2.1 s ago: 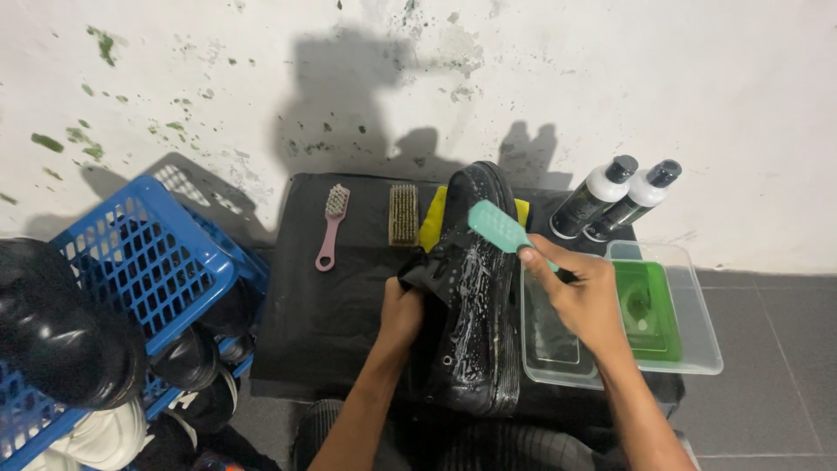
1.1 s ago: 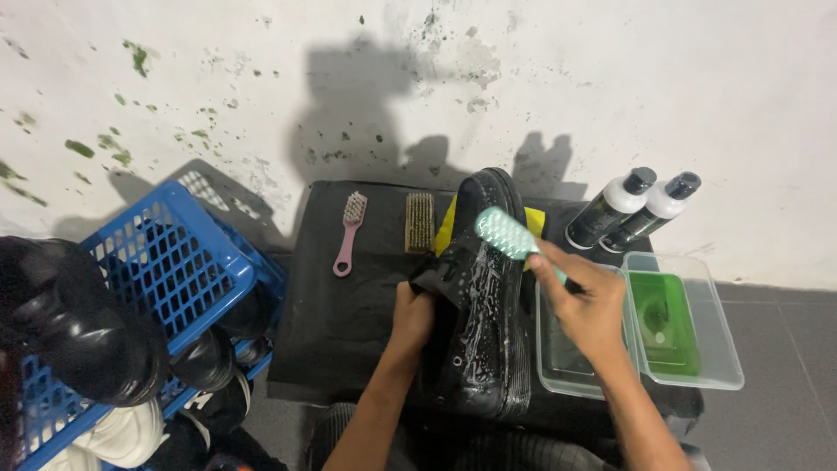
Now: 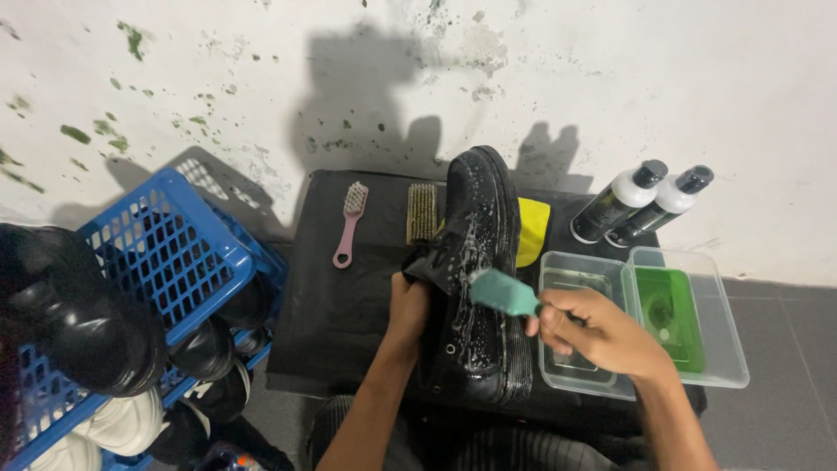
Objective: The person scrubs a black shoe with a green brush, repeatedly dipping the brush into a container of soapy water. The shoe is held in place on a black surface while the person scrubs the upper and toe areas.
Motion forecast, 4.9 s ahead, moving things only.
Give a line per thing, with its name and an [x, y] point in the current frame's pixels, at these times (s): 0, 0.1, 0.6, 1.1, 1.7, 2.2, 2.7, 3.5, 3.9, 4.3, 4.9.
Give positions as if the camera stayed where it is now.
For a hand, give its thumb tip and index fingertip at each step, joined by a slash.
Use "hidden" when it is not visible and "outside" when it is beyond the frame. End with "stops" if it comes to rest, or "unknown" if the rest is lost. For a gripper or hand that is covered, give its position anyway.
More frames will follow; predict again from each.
green scrub brush: [523, 302] [517, 322] [511, 312] [514, 292] [501, 316] [505, 291] [510, 356] [523, 269] [525, 273] [517, 333] [535, 263]
soapy black leather shoe: [475, 277] [474, 278] [472, 277] [476, 280] [474, 280] [474, 278] [460, 269] [471, 278] stops
left hand: [430, 276]/[446, 270] [427, 278]/[440, 272] [426, 277]/[442, 271] [427, 278]/[436, 279] [427, 274]/[437, 279] [426, 276]/[436, 284] [419, 269]/[427, 277] [422, 273]/[436, 272] stops
right hand: [543, 309]/[536, 348] [532, 329]/[535, 359] [520, 317]/[546, 355] [523, 290]/[563, 341] [504, 321]/[555, 352] [511, 296]/[554, 333] [514, 356]/[579, 357] [524, 273]/[557, 311] [528, 272]/[561, 313] [517, 330]/[570, 346] [536, 261]/[552, 290]

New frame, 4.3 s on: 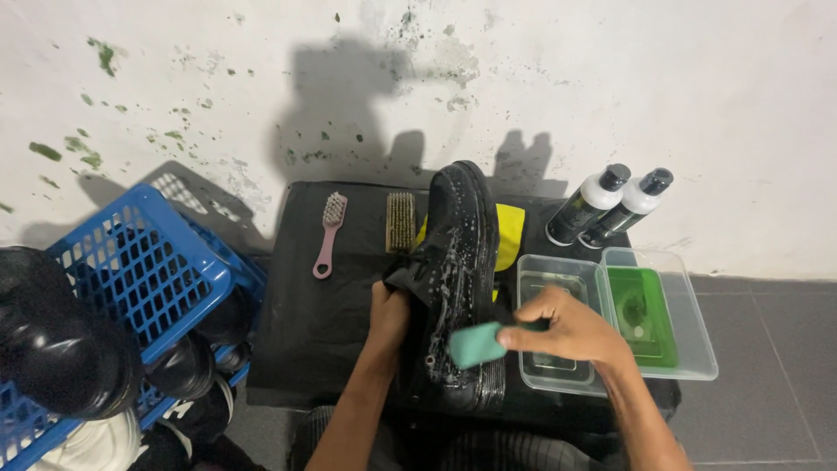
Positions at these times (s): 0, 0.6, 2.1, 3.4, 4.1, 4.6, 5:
green scrub brush: [498, 339] [512, 269] [444, 224] [513, 182] [504, 258] [491, 281] [481, 292]
soapy black leather shoe: [455, 288] [458, 287] [464, 299] [465, 303] [461, 297] [454, 289] [458, 284]
left hand: [407, 279]/[420, 274] [409, 283]/[421, 276] [410, 295]/[433, 296] [412, 293]/[433, 299] [408, 296]/[422, 288] [412, 286]/[417, 271] [413, 290]/[418, 277]
right hand: [498, 335]/[549, 349] [514, 267]/[529, 295] [443, 226]/[454, 235] [519, 188]/[513, 191] [512, 265]/[503, 247] [498, 287]/[493, 271] [488, 293]/[480, 278]

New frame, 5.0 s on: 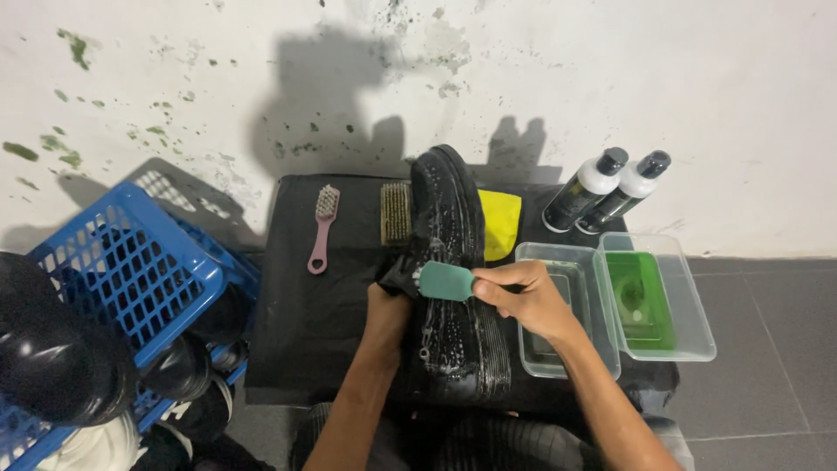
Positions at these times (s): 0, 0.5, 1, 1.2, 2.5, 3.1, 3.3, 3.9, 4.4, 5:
green scrub brush: [471, 284] [492, 297] [485, 289] [485, 263] [474, 317] [472, 312] [473, 283] [471, 292] [470, 274] [467, 304]
left hand: [402, 284]/[408, 271] [405, 279]/[412, 270] [406, 278]/[414, 273] [406, 275]/[414, 273] [405, 270]/[419, 281] [405, 268]/[420, 284] [405, 269]/[421, 287] stops
right hand: [477, 284]/[469, 270] [501, 303]/[494, 284] [488, 295]/[481, 283] [493, 268]/[488, 248] [478, 326]/[472, 304] [476, 313]/[463, 294] [473, 301]/[466, 276] [478, 310]/[465, 285] [474, 293]/[466, 266] [475, 314]/[464, 288]

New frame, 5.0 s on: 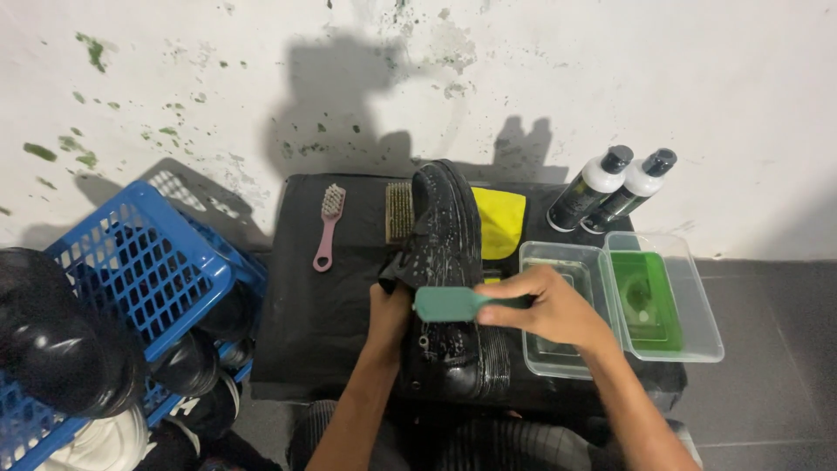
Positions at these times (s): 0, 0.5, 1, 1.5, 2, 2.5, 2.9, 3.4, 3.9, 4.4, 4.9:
green scrub brush: [472, 305] [479, 280] [497, 236] [485, 269] [483, 268] [486, 250] [483, 268] [485, 263] [489, 240] [481, 278] [493, 237]
soapy black leather shoe: [447, 280] [449, 282] [453, 278] [454, 274] [451, 267] [450, 267] [454, 266] [453, 264] [453, 261] [454, 263] [456, 266]
left hand: [410, 267]/[423, 292] [412, 269]/[424, 297] [413, 272]/[430, 291] [412, 263]/[430, 282] [412, 255]/[430, 271] [413, 258]/[430, 277] [413, 261]/[429, 282] [413, 259]/[430, 277] [412, 260]/[426, 280] [415, 256]/[431, 277] [416, 259]/[428, 285]
right hand: [480, 315]/[469, 289] [485, 297]/[475, 270] [497, 250]/[496, 226] [490, 276]/[484, 252] [490, 282]/[481, 259] [488, 265]/[486, 243] [490, 278]/[480, 256] [482, 279]/[476, 260] [491, 255]/[484, 233] [486, 296]/[475, 274] [497, 256]/[495, 232]

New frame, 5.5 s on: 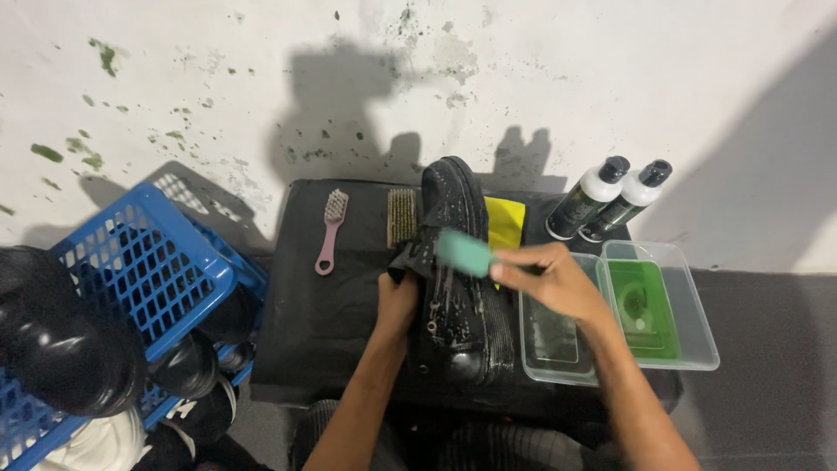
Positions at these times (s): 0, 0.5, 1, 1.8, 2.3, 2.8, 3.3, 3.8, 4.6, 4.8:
green scrub brush: [487, 260] [490, 278] [478, 317] [479, 318] [486, 292] [486, 305] [484, 307] [492, 298] [473, 271] [488, 297]
soapy black leather shoe: [455, 272] [455, 271] [454, 268] [456, 273] [456, 272] [449, 269] [450, 266] [450, 263] [432, 259] [453, 263]
left hand: [414, 264]/[427, 287] [411, 265]/[425, 288] [412, 264]/[426, 284] [415, 264]/[431, 285] [414, 268]/[427, 287] [414, 261]/[428, 282] [409, 260]/[423, 283] [413, 264]/[428, 270] [405, 272]/[404, 266] [414, 257]/[429, 269]
right hand: [488, 274]/[477, 253] [500, 284]/[483, 264] [490, 333]/[471, 315] [488, 335]/[466, 314] [495, 301]/[480, 288] [497, 318]/[481, 303] [492, 318]/[479, 305] [501, 311]/[489, 294] [480, 283]/[477, 268] [495, 311]/[483, 293]

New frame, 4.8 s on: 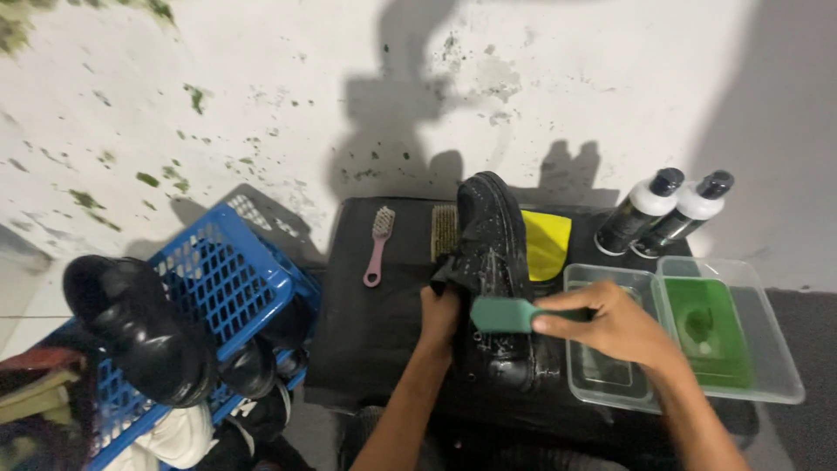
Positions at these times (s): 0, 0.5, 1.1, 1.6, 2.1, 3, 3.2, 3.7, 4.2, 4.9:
green scrub brush: [528, 315] [531, 294] [535, 296] [541, 277] [533, 293] [542, 323] [541, 302] [534, 298] [541, 291] [533, 294]
right hand: [535, 329]/[523, 312] [538, 306]/[526, 289] [543, 312]/[530, 293] [548, 287]/[538, 269] [537, 300]/[528, 276] [549, 331]/[531, 316] [549, 319]/[535, 294] [540, 311]/[529, 290] [543, 298]/[531, 274] [536, 298]/[521, 279]

